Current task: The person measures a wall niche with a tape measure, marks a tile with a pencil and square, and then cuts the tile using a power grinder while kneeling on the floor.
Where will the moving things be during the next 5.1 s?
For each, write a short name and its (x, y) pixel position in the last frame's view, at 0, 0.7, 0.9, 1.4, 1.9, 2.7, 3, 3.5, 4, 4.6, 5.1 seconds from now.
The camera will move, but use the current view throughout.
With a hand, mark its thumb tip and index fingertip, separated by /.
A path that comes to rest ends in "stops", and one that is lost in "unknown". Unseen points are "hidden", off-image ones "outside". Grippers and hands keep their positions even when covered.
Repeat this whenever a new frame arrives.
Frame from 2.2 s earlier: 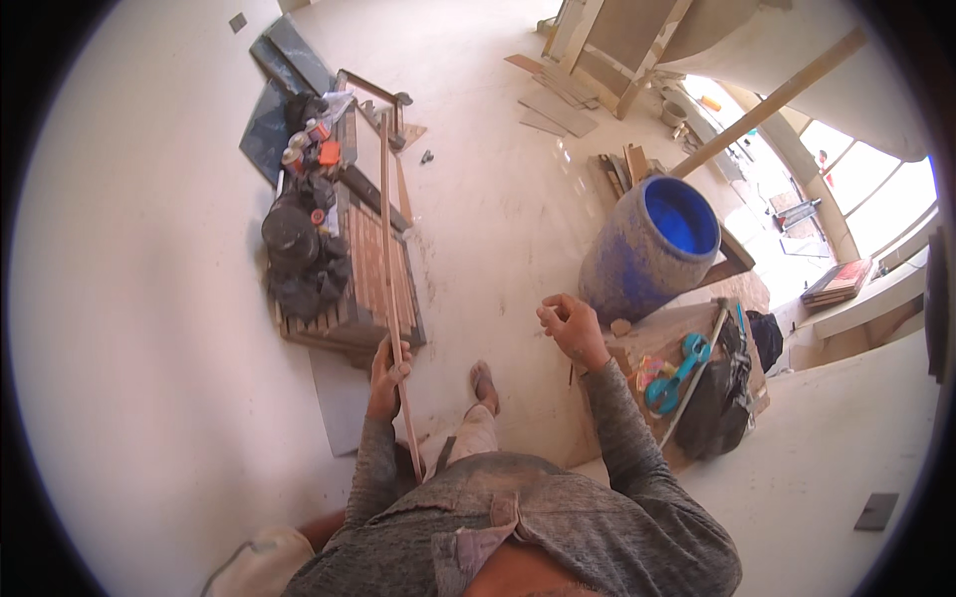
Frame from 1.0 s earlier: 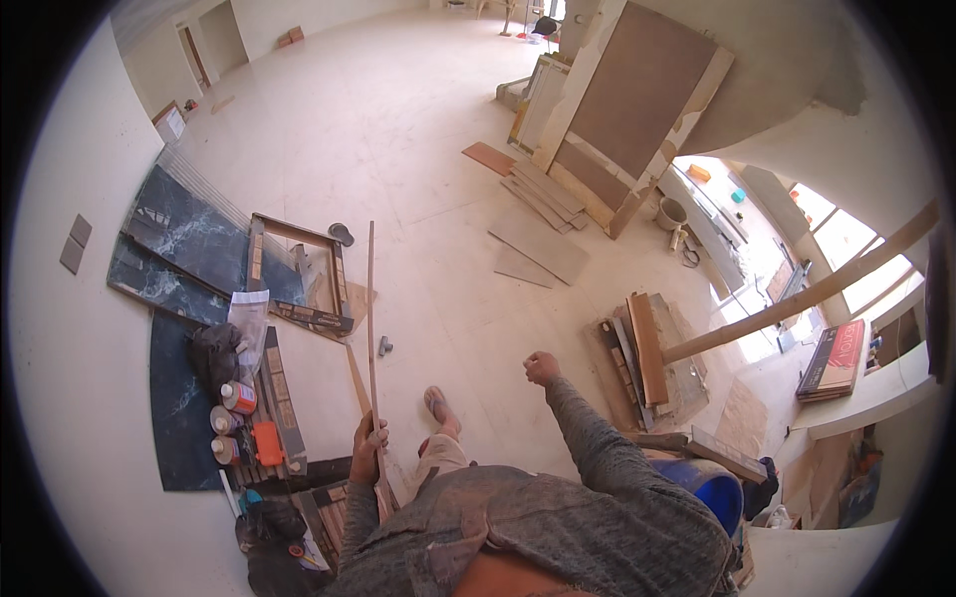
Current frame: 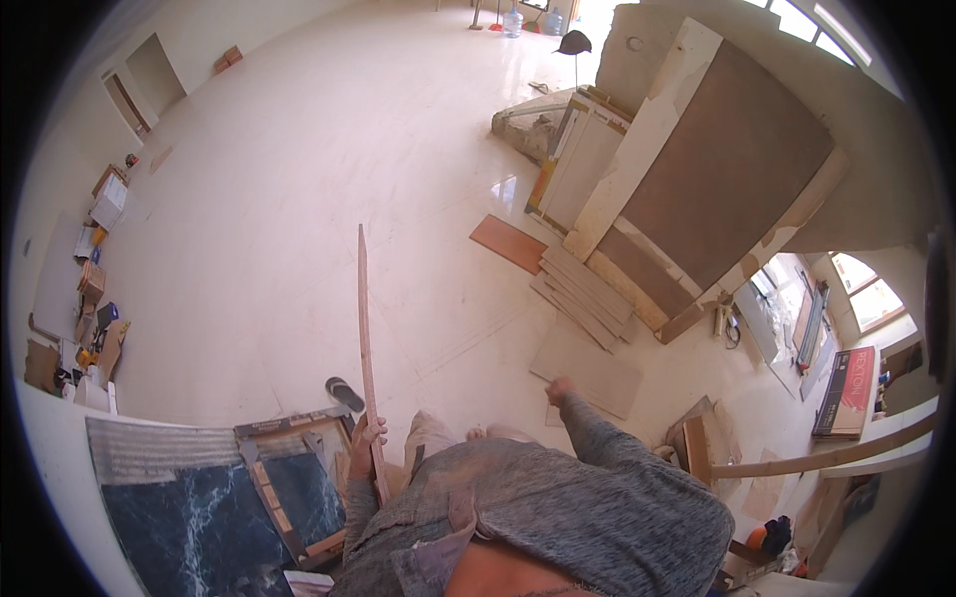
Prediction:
long beige tile plank: (366, 363) (360, 142) (375, 110) (405, 60) (440, 30) (504, 4) (532, 5) (564, 2) (589, 1) (607, 3) (608, 4)
left hand: (377, 426)/(379, 409) (348, 164)/(353, 173) (363, 126)/(367, 136) (395, 66)/(396, 73) (432, 32)/(431, 38) (500, 3)/(498, 8) (528, 4)/(525, 8) (563, 0)/(561, 5) outside/(587, 4) (607, 2)/(605, 6) (610, 4)/(607, 6)
right hand: (550, 391)/(554, 398) (507, 272)/(508, 280) (500, 235)/(498, 240) (471, 105)/(473, 110) (493, 120)/(493, 123) (534, 55)/(534, 57) (553, 60)/(552, 61) (599, 34)/(599, 36) (608, 42)/(608, 42) (639, 28)/(639, 30) (635, 37)/(635, 38)

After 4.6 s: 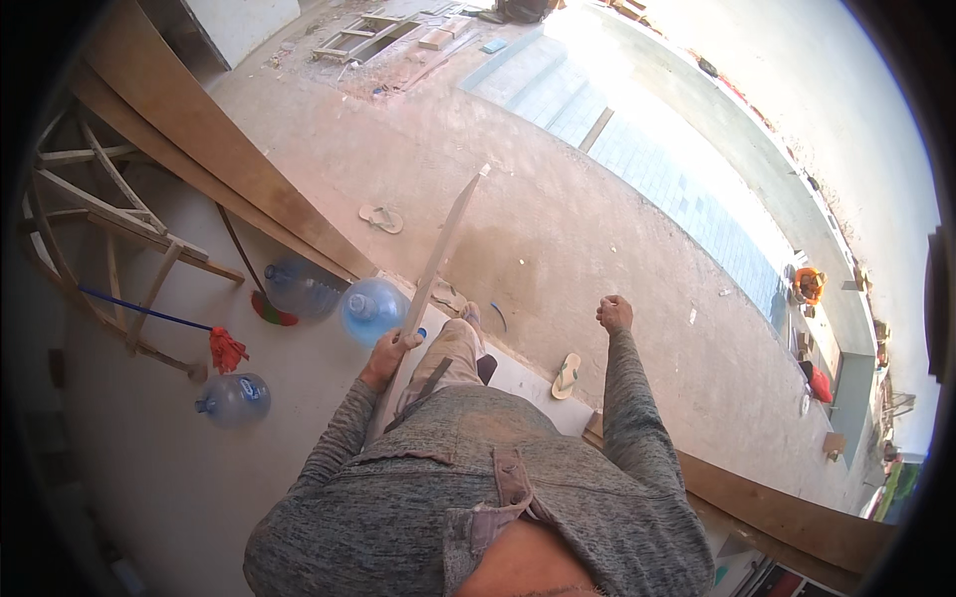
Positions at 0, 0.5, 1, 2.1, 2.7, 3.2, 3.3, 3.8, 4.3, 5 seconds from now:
long beige tile plank: (420, 298) (435, 137) (441, 67) (424, 5) outside (432, 17) (432, 24) (432, 42) stops
blue angle grinder: hidden (478, 20) (478, 20) (478, 20) (478, 20) (478, 20) (478, 20) (470, 22) (469, 21) (455, 13)
left hand: (417, 336)/(418, 339) (441, 147)/(434, 159) (446, 68)/(444, 79) (428, 1)/(426, 10) outside/(434, 4) (444, 14)/(427, 17) (443, 22)/(426, 24) (444, 42)/(426, 43) (450, 45)/(433, 47) (450, 49)/(435, 49)
right hand: (603, 300)/(603, 300) (572, 248)/(571, 252) (568, 129)/(570, 131) (510, 17)/(513, 19) outside/(506, 1) (493, 10)/(494, 10) (488, 12)/(488, 11) (473, 23)/(475, 19) (472, 22)/(473, 18) (457, 14)/(454, 15)

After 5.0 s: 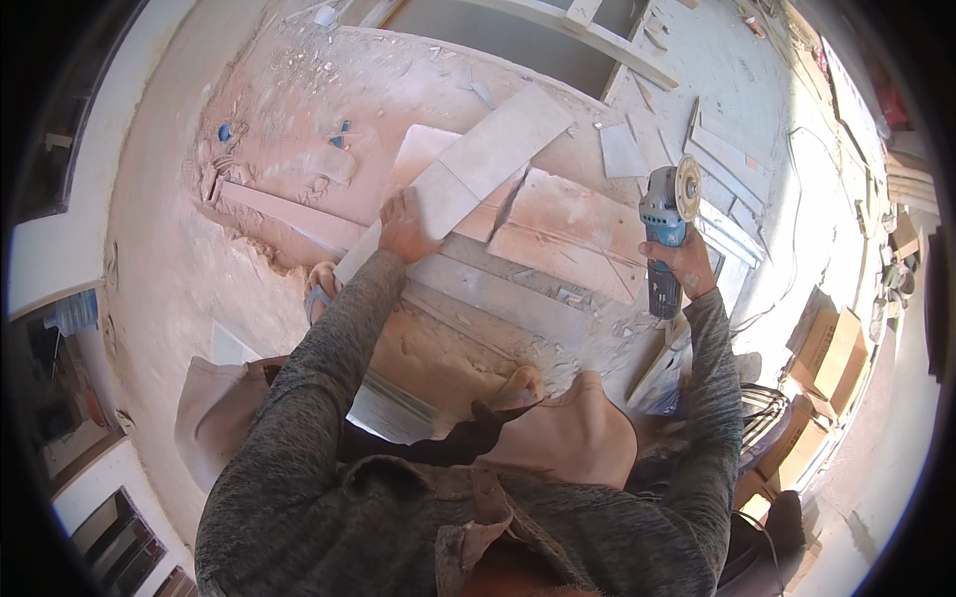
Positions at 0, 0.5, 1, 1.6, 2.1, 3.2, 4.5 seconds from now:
blue angle grinder: (665, 234) (546, 221) (519, 209) (524, 211) (540, 209) (533, 211) (524, 205)
left hand: (439, 242)/(407, 188) (493, 265)/(467, 222) (540, 307)/(531, 273) (540, 299)/(524, 271) (452, 246)/(409, 201) (442, 248)/(404, 197) (443, 248)/(405, 198)
right hand: (646, 249)/(658, 225) (535, 238)/(539, 220) (513, 215)/(510, 207) (513, 222)/(519, 210) (536, 231)/(550, 202) (534, 237)/(548, 203) (522, 227)/(542, 198)

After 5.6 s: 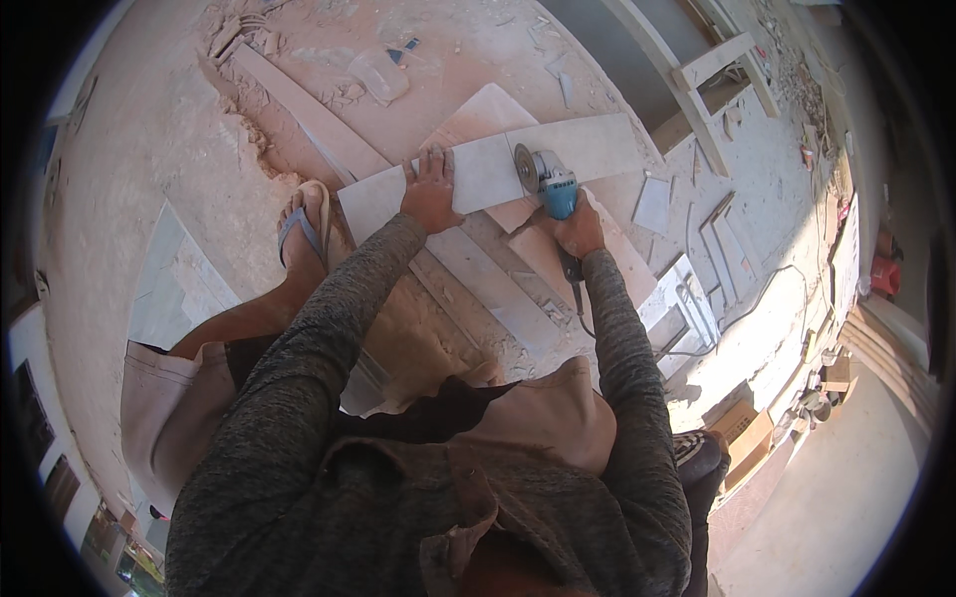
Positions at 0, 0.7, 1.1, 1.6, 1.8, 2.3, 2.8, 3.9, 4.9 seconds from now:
blue angle grinder: (559, 197) (555, 183) (553, 177) (550, 168) (548, 164) (550, 166) (555, 180) (563, 219) (560, 212)
right hand: (544, 219)/(572, 195) (543, 209)/(571, 180) (540, 200)/(568, 175) (542, 191)/(565, 166) (538, 187)/(564, 162) (538, 187)/(563, 167) (540, 203)/(568, 181) (555, 240)/(576, 220) (550, 231)/(572, 214)

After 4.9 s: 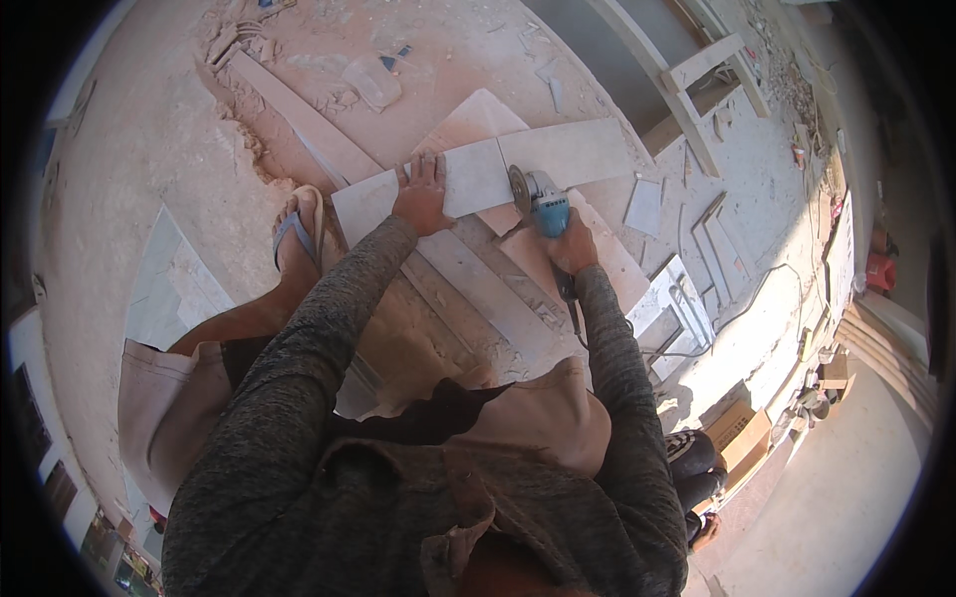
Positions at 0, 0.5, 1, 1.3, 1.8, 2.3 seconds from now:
long beige tile plank: (478, 176) (479, 176) (449, 186) (441, 186) (431, 188) (431, 188)
right hand: (541, 233)/(563, 216) (534, 229)/(562, 206) (541, 229)/(571, 205) (545, 236)/(574, 212) (549, 252)/(574, 226) (545, 255)/(569, 227)

